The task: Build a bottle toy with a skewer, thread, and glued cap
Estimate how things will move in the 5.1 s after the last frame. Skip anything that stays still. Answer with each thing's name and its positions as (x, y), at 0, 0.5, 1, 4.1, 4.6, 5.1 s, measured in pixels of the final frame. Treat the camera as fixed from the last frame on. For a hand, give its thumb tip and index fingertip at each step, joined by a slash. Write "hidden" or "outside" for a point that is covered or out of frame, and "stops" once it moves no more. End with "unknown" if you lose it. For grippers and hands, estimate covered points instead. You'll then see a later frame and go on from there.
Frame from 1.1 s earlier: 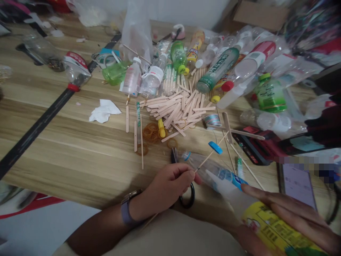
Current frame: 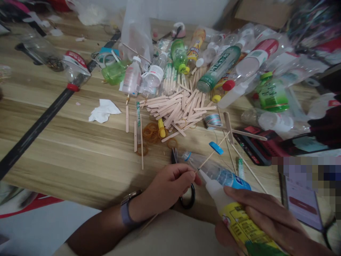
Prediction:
white glue bottle with yellow-green label: (240, 223) (237, 224) (234, 226) hidden hidden (267, 187)
right hand: (225, 218)/(230, 193) (242, 212)/(240, 198) (240, 218)/(230, 215) unknown

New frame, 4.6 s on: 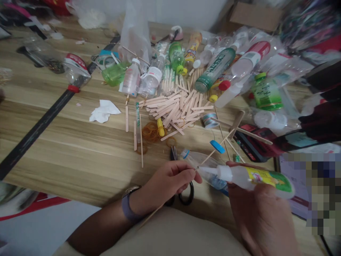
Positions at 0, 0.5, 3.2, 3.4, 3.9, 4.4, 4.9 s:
white glue bottle with yellow-green label: hidden (260, 179) hidden (264, 184) (266, 186) (260, 185) (253, 183)

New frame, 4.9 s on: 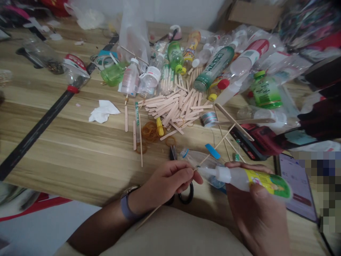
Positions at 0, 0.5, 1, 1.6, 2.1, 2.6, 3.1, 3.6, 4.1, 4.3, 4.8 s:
wooden skewer with blue cap and craft-stick propeller: (204, 161) (198, 160) (191, 153) (191, 150) (192, 150) (211, 160) (245, 163) (226, 160) (222, 162) (219, 168) (219, 171)
white glue bottle with yellow-green label: (251, 181) (274, 186) (325, 200) (267, 147) (216, 133) (220, 136) stops
left hand: (194, 168)/(199, 185) (195, 165)/(196, 180) (192, 160)/(189, 170) (198, 160)/(188, 167) (205, 159)/(191, 165) (219, 170)/(205, 180) (239, 195)/(220, 205) (220, 180)/(213, 196) (214, 176)/(212, 193) (216, 175)/(210, 191) (222, 178)/(213, 196)
right hand: (256, 179)/(251, 171) (286, 195)/(264, 172) outside/(279, 175) (253, 150)/(256, 140) (211, 135)/(209, 125) (247, 150)/(233, 139) (278, 155)/(240, 156) (222, 177)/(211, 174) (227, 174)/(218, 183) (230, 172)/(215, 183) (236, 171)/(208, 161)

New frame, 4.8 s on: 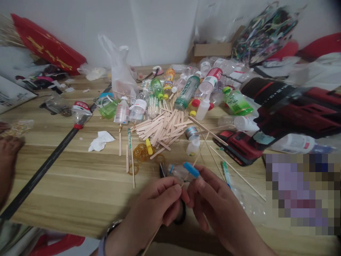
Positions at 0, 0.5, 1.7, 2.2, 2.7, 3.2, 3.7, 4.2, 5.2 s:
wooden skewer with blue cap and craft-stick propeller: (186, 179) (194, 178) (205, 195) (203, 194) (200, 193) (201, 194) (204, 197) (201, 192) (192, 188)
left hand: (186, 185)/(184, 204) (187, 194)/(187, 216) (196, 211)/(188, 240) (191, 209)/(190, 238) (189, 204)/(182, 217) (191, 200)/(184, 215) (187, 195)/(185, 203) (176, 228)/(179, 216) (186, 215)/(188, 202)
right hand: (191, 175)/(182, 172) (206, 168)/(194, 170) (186, 197)/(190, 207) (204, 192)/(195, 198) (197, 189)/(197, 204) (197, 189)/(199, 206) (202, 192)/(203, 209) (197, 187)/(202, 203) (189, 196)/(174, 195)

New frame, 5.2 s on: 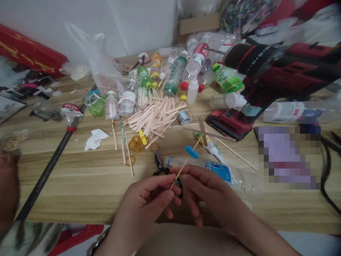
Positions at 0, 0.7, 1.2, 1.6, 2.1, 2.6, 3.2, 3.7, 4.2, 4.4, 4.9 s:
wooden skewer with blue cap and craft-stick propeller: (182, 168) (185, 174) (181, 174) (180, 173) (183, 174) (188, 178) (188, 179) (188, 178) (187, 176) stops
left hand: (176, 191)/(179, 180) (176, 200)/(177, 181) (178, 198)/(172, 191) (175, 198)/(172, 191) (174, 195)/(180, 193) (174, 202)/(181, 198) (173, 202)/(184, 199) (174, 202)/(181, 190) (171, 201)/(181, 193) stops
right hand: (177, 174)/(167, 177) (174, 183)/(180, 192) (182, 185)/(182, 193) (180, 192)/(178, 203) (182, 187)/(174, 197) (185, 179)/(179, 193) (180, 175)/(180, 188) (199, 187)/(188, 191) (198, 200)/(192, 211) (196, 197)/(195, 206) (197, 197)/(193, 201)

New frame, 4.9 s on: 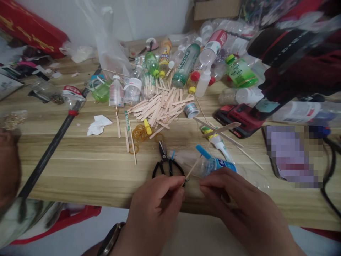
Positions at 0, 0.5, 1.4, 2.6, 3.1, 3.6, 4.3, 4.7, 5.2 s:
wooden skewer with blue cap and craft-stick propeller: (193, 166) (194, 167) (194, 168) (197, 171) (198, 169) (203, 169) (201, 170) stops
left hand: (177, 188)/(186, 182) (177, 189)/(186, 183) (176, 190)/(186, 183) (179, 192)/(190, 188) (181, 188)/(188, 195) (189, 185)/(185, 191) (196, 179)/(189, 192) (194, 180)/(185, 190) (194, 179)/(184, 190)
right hand: (205, 186)/(201, 190) (206, 187)/(196, 194) (203, 181)/(197, 186) (201, 201)/(186, 196) (198, 177)/(188, 173) (195, 169)/(198, 186) (192, 172)/(195, 189) (193, 170)/(194, 187) (203, 190)/(202, 196)

